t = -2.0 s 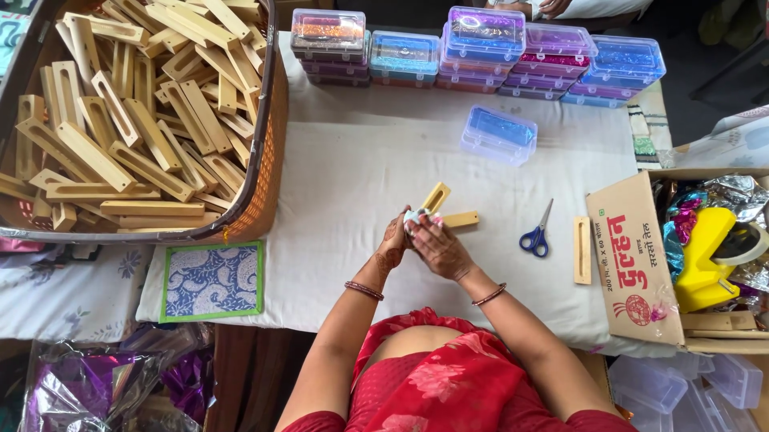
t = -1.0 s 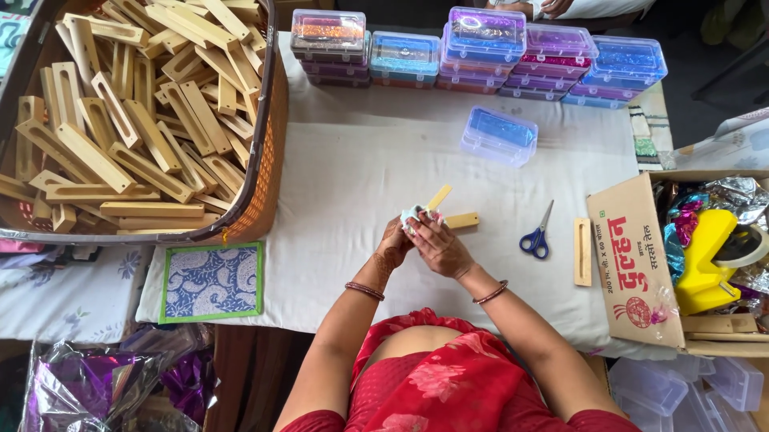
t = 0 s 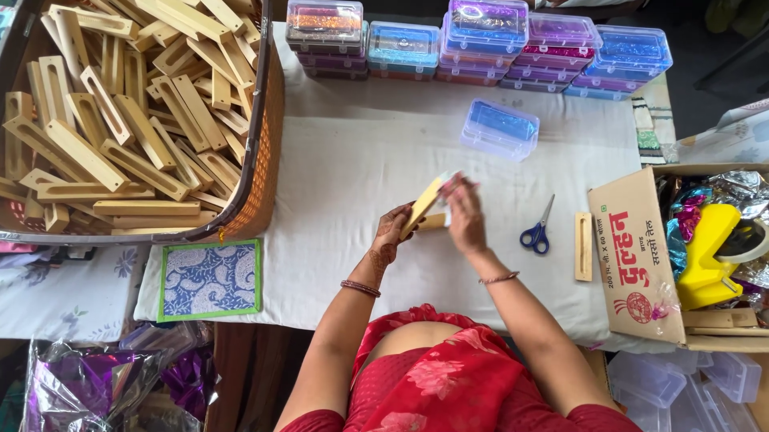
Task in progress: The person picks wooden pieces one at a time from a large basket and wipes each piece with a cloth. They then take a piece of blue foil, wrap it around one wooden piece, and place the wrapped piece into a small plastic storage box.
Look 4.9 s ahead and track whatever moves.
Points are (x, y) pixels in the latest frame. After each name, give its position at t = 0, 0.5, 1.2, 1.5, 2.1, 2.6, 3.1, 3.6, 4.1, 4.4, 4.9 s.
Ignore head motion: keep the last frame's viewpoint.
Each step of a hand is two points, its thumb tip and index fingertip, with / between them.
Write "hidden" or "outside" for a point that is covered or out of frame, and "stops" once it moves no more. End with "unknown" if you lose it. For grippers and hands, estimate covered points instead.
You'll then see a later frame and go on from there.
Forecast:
slotted wooden piece: (421, 208) (416, 206) (393, 194) stops
slotted wooden piece: (440, 221) (440, 221) (414, 205) (422, 198) (426, 198) (420, 204) (421, 203) (419, 206) (421, 213) (427, 226) (423, 229)
floral cloth: (451, 188) (447, 198) (437, 206) (421, 208) (416, 216) (435, 203) (430, 206) (436, 203) (446, 199) stops
left hand: (409, 212)/(417, 207) (415, 216)/(406, 207) (422, 221)/(411, 195) (411, 200)/(419, 195) (409, 194)/(425, 194) (410, 203)/(418, 201) (415, 203)/(422, 203) (413, 202)/(417, 198) (418, 209)/(424, 206) (421, 213)/(431, 218) (421, 215)/(429, 220)
right hand: (447, 199)/(444, 184) (449, 207)/(443, 192) (439, 211)/(439, 193) (421, 224)/(422, 199) (411, 244)/(406, 219) (435, 215)/(432, 209) (429, 217)/(424, 213) (437, 217)/(432, 203) (445, 208)/(444, 194) (432, 212)/(436, 188) (424, 222)/(425, 198)

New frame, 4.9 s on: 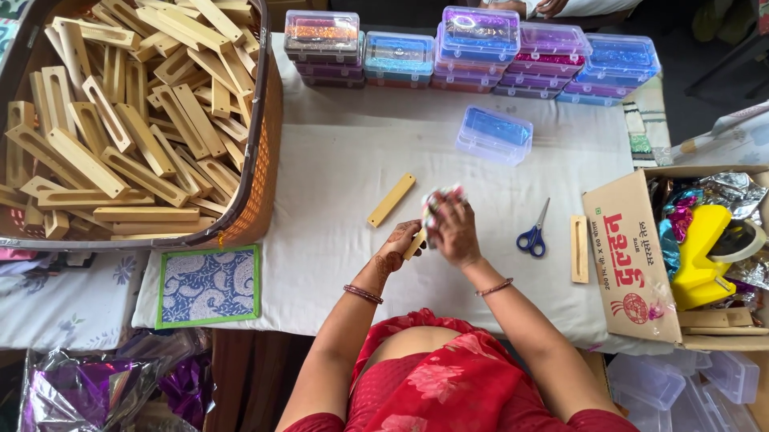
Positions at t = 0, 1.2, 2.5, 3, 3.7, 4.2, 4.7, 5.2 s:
slotted wooden piece: (392, 199) (424, 204) (423, 208) (431, 215) (426, 216) (435, 213) stops
slotted wooden piece: (422, 234) (431, 241) (430, 209) (432, 221) (427, 222) (436, 220) stops
floral cloth: (440, 205) (420, 212) (435, 218) (426, 204) (445, 199) (427, 206) (408, 213) (453, 200)
left hand: (419, 221)/(427, 225) (408, 206)/(418, 204) (426, 222)/(412, 205) (415, 239)/(416, 221) (408, 234)/(403, 215) stops
right hand: (422, 227)/(423, 203) (423, 226)/(418, 213) (429, 221)/(437, 204) (424, 232)/(417, 210) (443, 223)/(437, 205) (424, 232)/(410, 211) (417, 226)/(401, 212) (446, 208)/(448, 198)

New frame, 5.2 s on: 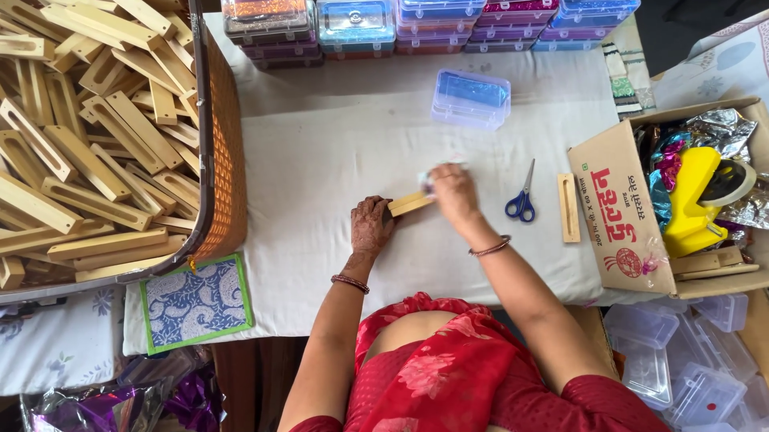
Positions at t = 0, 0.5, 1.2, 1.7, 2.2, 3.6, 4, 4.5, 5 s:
slotted wooden piece: (419, 197) (418, 197) (408, 196) (403, 191) (402, 197) (404, 195) stops
floral cloth: (437, 180) (440, 183) (403, 193) (379, 195) (414, 197) (421, 170) (414, 186) (404, 196) (411, 192)
left hand: (394, 220)/(387, 202) (393, 221)/(386, 201) (387, 203)/(394, 205) (377, 197)/(391, 199) (381, 203)/(392, 203) (384, 200)/(394, 203) (382, 202)/(391, 203) (394, 214)/(391, 201) (388, 221)/(377, 200)
right hand: (431, 189)/(432, 178) (444, 202)/(435, 180) (398, 220)/(393, 183) (383, 236)/(382, 211) (415, 178)/(419, 176) (417, 179)/(411, 170) (405, 199)/(403, 171) (393, 212)/(393, 190) (400, 193)/(403, 180)

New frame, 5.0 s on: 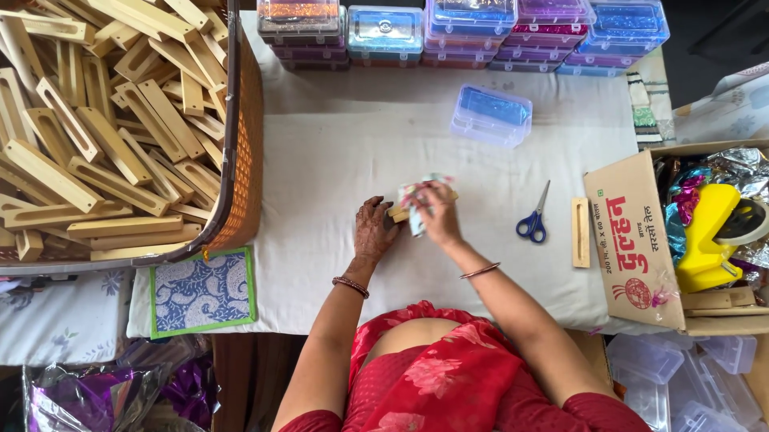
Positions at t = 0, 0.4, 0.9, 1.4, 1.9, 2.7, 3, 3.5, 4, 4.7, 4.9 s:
floral cloth: (424, 199) (433, 190) (407, 207) (445, 193) (443, 200) (445, 197) (438, 199) (455, 201) (437, 198) (430, 199) (447, 196)
right hand: (413, 200)/(417, 187) (423, 202)/(432, 179) (397, 218)/(399, 193) (446, 194)/(443, 180) (438, 212)/(435, 202) (433, 216)/(430, 207) (418, 214)/(412, 208) (459, 188)/(454, 178) (421, 221)/(415, 200) (421, 220)/(410, 197) (445, 205)/(436, 189)

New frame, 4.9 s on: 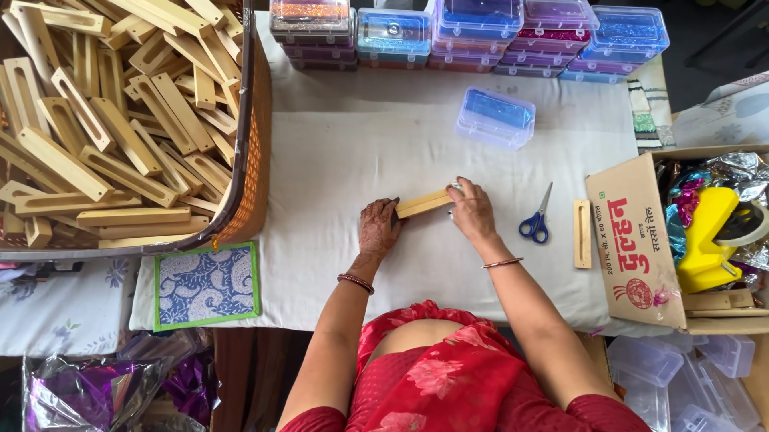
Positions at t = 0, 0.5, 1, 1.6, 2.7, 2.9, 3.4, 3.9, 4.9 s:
floral cloth: (455, 196) (446, 190) (446, 204) (445, 198) (431, 202) (458, 191) (435, 191) (409, 197) (515, 201)
left hand: (405, 221)/(396, 199) (403, 221)/(397, 198) (425, 210)/(426, 199) (401, 213)/(409, 212) (401, 213)/(410, 215) (411, 211)/(414, 210) (397, 217)/(389, 195) (397, 218)/(387, 197) (417, 206)/(394, 178)
right hand: (453, 204)/(444, 188) (434, 215)/(425, 190) (442, 223)/(437, 206) (437, 199)/(434, 186) (421, 205)/(424, 190) (452, 184)/(453, 171) (432, 206)/(435, 186) (420, 213)/(393, 194) (678, 194)/(691, 189)

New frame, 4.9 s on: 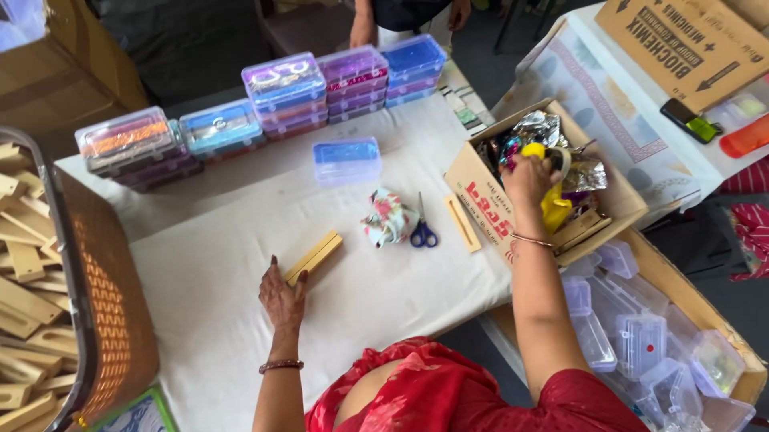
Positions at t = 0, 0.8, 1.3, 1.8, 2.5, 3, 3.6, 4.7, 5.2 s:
slotted wooden piece: (310, 256) (310, 256) (310, 256) (310, 256) (310, 256) (310, 256) hidden (302, 265) (284, 245)
slotted wooden piece: (316, 260) (316, 260) (316, 260) (316, 260) (316, 260) (316, 260) hidden (306, 272) (283, 252)
blue and silver foil sheet: hidden hidden hidden (514, 210) (391, 268) (338, 323) (320, 311) (266, 294) (278, 281)
left hand: (308, 271)/(275, 255) (490, 214)/(496, 192) (516, 212)/(515, 209) (475, 226)/(475, 220) (347, 259)/(347, 258) (297, 293)/(281, 271) (300, 294)/(288, 287) (288, 316)/(242, 282) (304, 309)/(262, 263)
right hand: (504, 164)/(512, 156) (511, 203)/(518, 189) (534, 223)/(571, 203) (541, 223)/(573, 209) (377, 259)/(385, 248) (322, 281)/(314, 273) (322, 253)/(324, 248) (328, 268)/(320, 255) (301, 266)/(301, 244)

